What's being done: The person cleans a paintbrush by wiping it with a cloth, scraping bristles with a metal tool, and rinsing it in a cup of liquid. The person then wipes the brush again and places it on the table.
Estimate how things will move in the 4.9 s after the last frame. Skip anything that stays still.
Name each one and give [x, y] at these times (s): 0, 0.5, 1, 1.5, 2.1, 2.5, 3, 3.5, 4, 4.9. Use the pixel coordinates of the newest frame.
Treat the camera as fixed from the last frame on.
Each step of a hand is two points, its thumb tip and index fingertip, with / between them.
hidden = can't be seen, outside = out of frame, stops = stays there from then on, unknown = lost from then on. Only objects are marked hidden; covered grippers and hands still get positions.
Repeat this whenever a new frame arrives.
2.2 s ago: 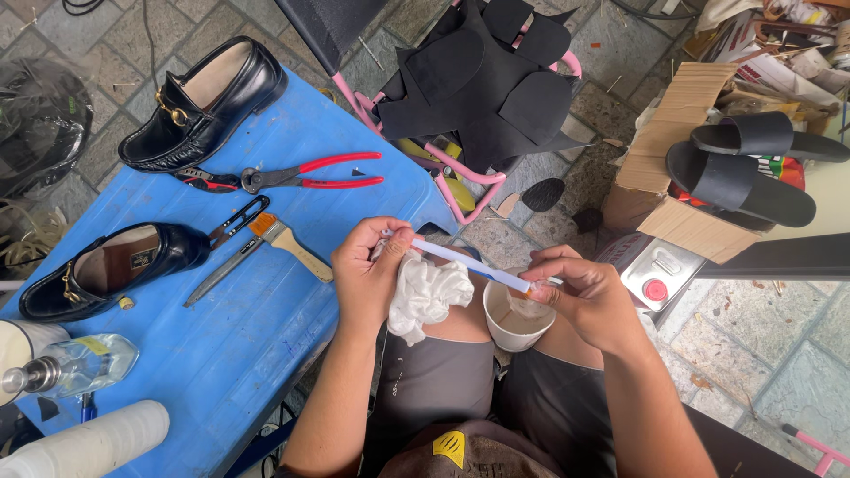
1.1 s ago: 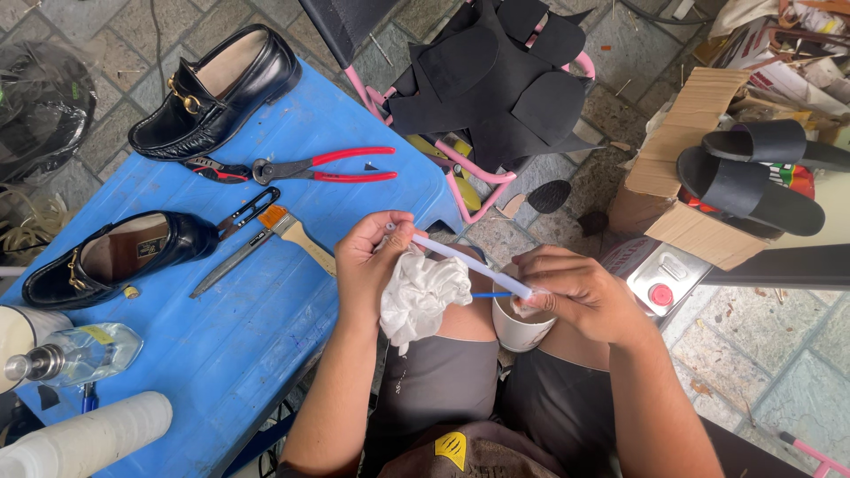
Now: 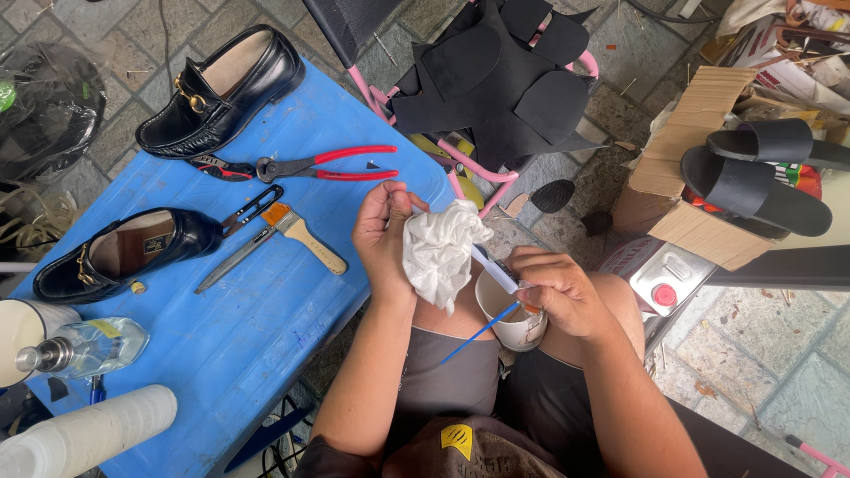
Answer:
white toothbrush with black bristles: [481, 256] [482, 255] [416, 230] [431, 223] [455, 234] [462, 234] [473, 260] [403, 248] [313, 247] [317, 243]
crumpled white cloth: [441, 251] [452, 229] [381, 220] [383, 245] [423, 282] [433, 285] [429, 262] [359, 238] [289, 312] [305, 301]
thin blue paintbrush: [483, 329] [482, 336] [535, 246] [606, 169] hidden hidden hidden hidden hidden hidden
small stained tissue: [529, 304] [526, 307] [575, 280] [639, 209] hidden hidden hidden hidden hidden hidden
white paper cup: [511, 312] [511, 312] [511, 312] [511, 312] [511, 312] [511, 312] [511, 312] [515, 300] [586, 231] hidden
left hand: [402, 193]/[407, 187] [386, 174]/[392, 170] [319, 163]/[323, 137] [332, 184]/[333, 173] [369, 228]/[370, 218] [381, 234]/[384, 225] [391, 197]/[401, 197] [292, 179]/[301, 170] [245, 261]/[252, 261] [251, 261]/[262, 257]
right hand: [523, 296]/[541, 306] [522, 306]/[539, 308] [594, 257]/[576, 274] [646, 185]/[641, 193] [525, 246]/[534, 233] [535, 243]/[543, 241] [529, 285]/[540, 286] [561, 271]/[562, 272] [623, 258]/[643, 224] [384, 254]/[374, 238]

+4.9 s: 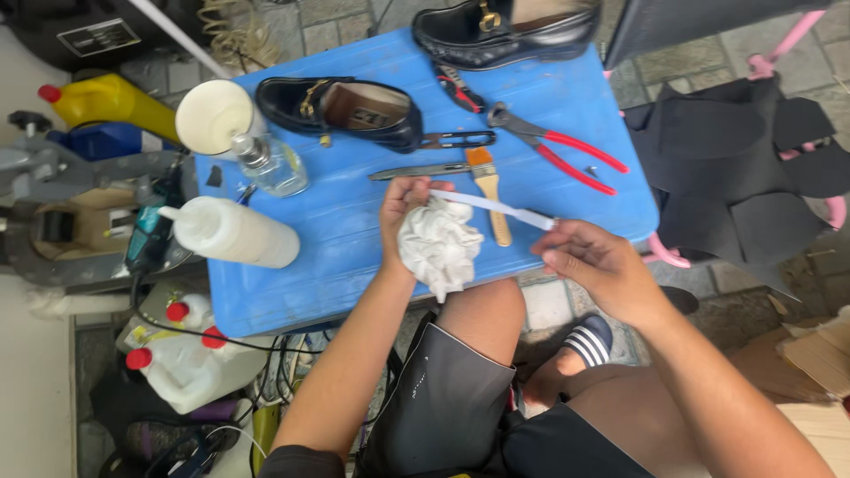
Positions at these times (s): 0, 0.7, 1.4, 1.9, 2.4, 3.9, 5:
white toothbrush with black bristles: [491, 206] [710, 215] [659, 197] [689, 210] [682, 202] [524, 135] [524, 135]
crumpled white cloth: [438, 246] [366, 431] [247, 383] [263, 407] [239, 427] [178, 268] [139, 355]
blue plastic table: [418, 186] [418, 186] [399, 187] [422, 198] [413, 202] stops
black thread snips: [456, 139] [456, 139] [456, 139] [456, 139] [456, 139] [431, 178] [434, 176]
left hand: [421, 184]/[426, 186] [367, 357]/[376, 355] [224, 308]/[246, 313] [233, 316]/[252, 332] [225, 351]/[216, 358] [166, 263]/[148, 263] [149, 339]/[88, 354]
right hand: [556, 253]/[549, 234] [684, 165]/[674, 179] [642, 157]/[643, 171] [661, 174]/[659, 183] [650, 174]/[665, 178] [427, 187]/[428, 176] [424, 185]/[426, 175]

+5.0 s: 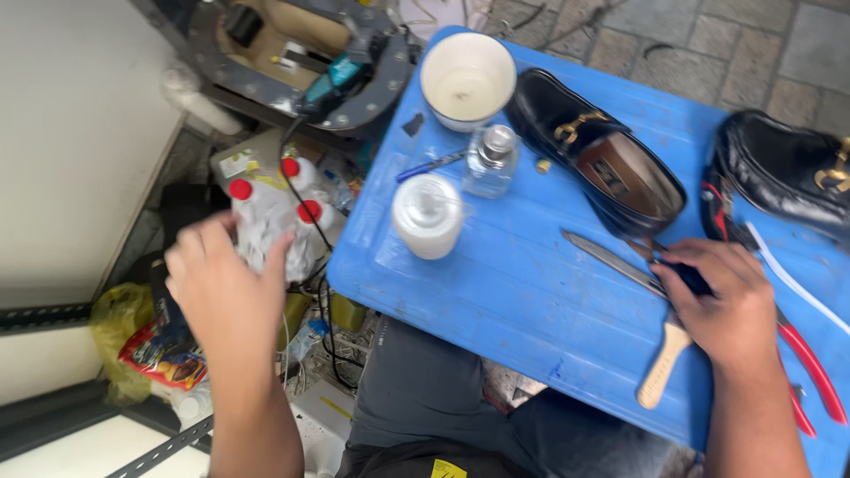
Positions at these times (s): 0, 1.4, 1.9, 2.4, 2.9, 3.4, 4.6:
crumpled white cloth: [271, 228] [317, 317] stops
wooden paintbrush with orange bristles: [669, 345] [558, 285] [559, 276] [549, 264] [555, 261] [563, 273] [561, 271]
black thread snips: [677, 268] [758, 301] [625, 280] [597, 304] [602, 323] stops
left hand: [306, 241]/[248, 222] [589, 304]/[589, 296] [594, 292]/[592, 284] [579, 281]/[573, 283] [581, 285]/[584, 280] [590, 300]/[592, 296] [586, 297]/[587, 290]
right hand: [658, 268]/[673, 263] [730, 312]/[747, 295] [598, 289]/[599, 289] [616, 304]/[585, 277] [611, 310]/[590, 281] [605, 307]/[592, 300] [604, 307]/[596, 297]

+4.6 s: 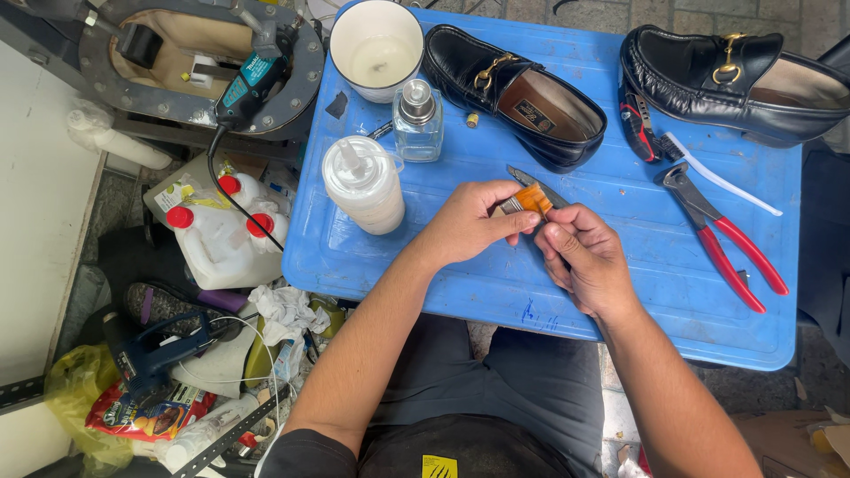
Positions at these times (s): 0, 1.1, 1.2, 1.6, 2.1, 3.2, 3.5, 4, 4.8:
wooden paintbrush with orange bristles: [513, 206] [517, 207] [517, 207] [516, 208] [515, 206] [519, 166] [518, 167] [516, 168] [520, 176]
black thread snips: [556, 248] [555, 238] [560, 243] [560, 244] [560, 246] [567, 213] [566, 216] [566, 220] [568, 223]
left hand: [536, 218]/[537, 214] [540, 214]/[542, 211] [538, 212]/[541, 211] [538, 215]/[540, 211] [536, 211]/[538, 206] [548, 177]/[549, 175] [546, 179]/[549, 173] [542, 182]/[547, 176] [544, 189]/[548, 183]
right hand: [556, 227]/[548, 220] [559, 221]/[548, 225] [563, 220]/[547, 225] [560, 220]/[545, 226] [560, 224]/[549, 222] [564, 187]/[555, 185] [566, 190]/[557, 186] [564, 196]/[555, 192] [565, 198]/[557, 198]

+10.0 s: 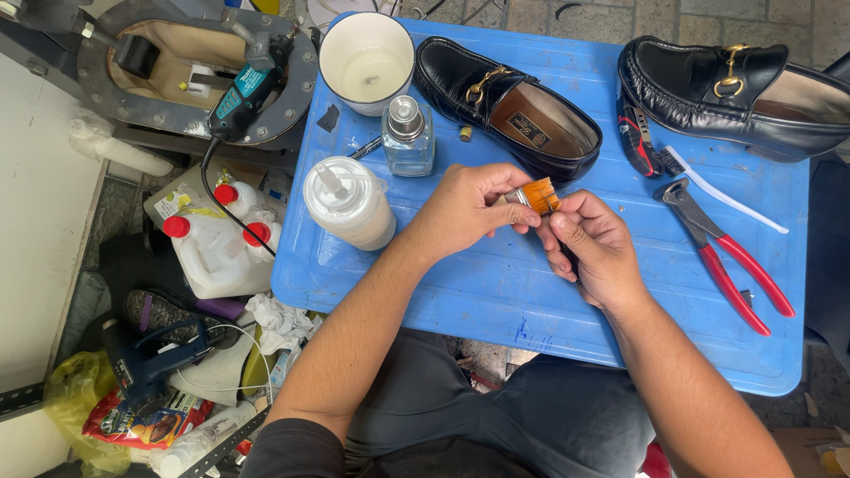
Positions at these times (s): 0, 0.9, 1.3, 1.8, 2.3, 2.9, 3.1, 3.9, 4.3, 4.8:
left hand: [536, 216]/[538, 192] [523, 197]/[527, 175] [532, 210]/[533, 187] [537, 216]/[532, 182] [527, 200]/[519, 159] [541, 225]/[534, 174] [538, 215]/[531, 167] [542, 223]/[536, 173] [533, 207]/[524, 159] [541, 221]/[533, 170]

